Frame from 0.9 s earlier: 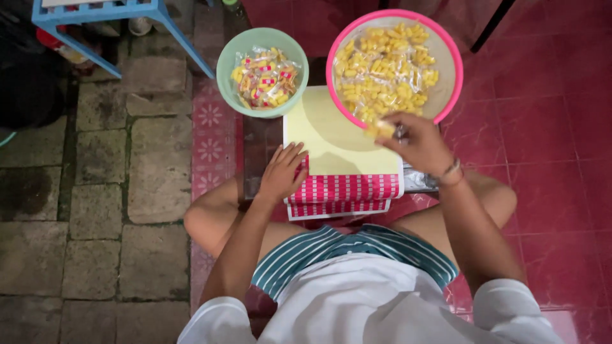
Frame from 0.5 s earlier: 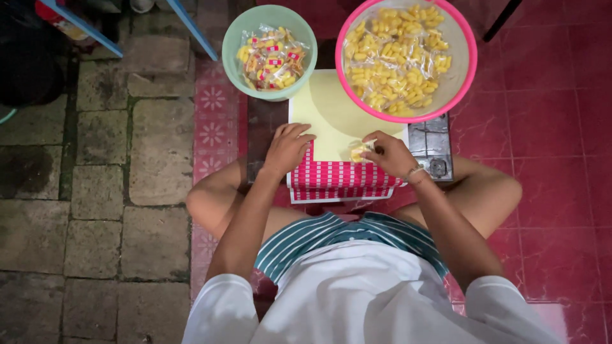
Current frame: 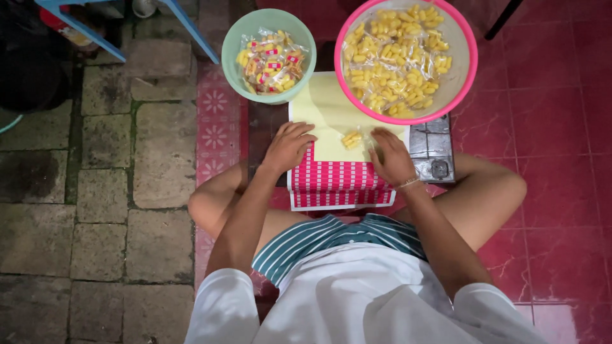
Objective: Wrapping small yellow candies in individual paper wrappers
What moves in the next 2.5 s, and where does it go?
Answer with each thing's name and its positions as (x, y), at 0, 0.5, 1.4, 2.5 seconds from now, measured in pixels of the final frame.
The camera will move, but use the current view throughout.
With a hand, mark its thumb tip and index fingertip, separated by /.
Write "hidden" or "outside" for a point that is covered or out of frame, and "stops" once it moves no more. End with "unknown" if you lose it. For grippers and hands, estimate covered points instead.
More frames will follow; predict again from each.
right hand: (369, 150)/(370, 133) (381, 151)/(382, 136) (379, 154)/(380, 137) (387, 151)/(384, 141)

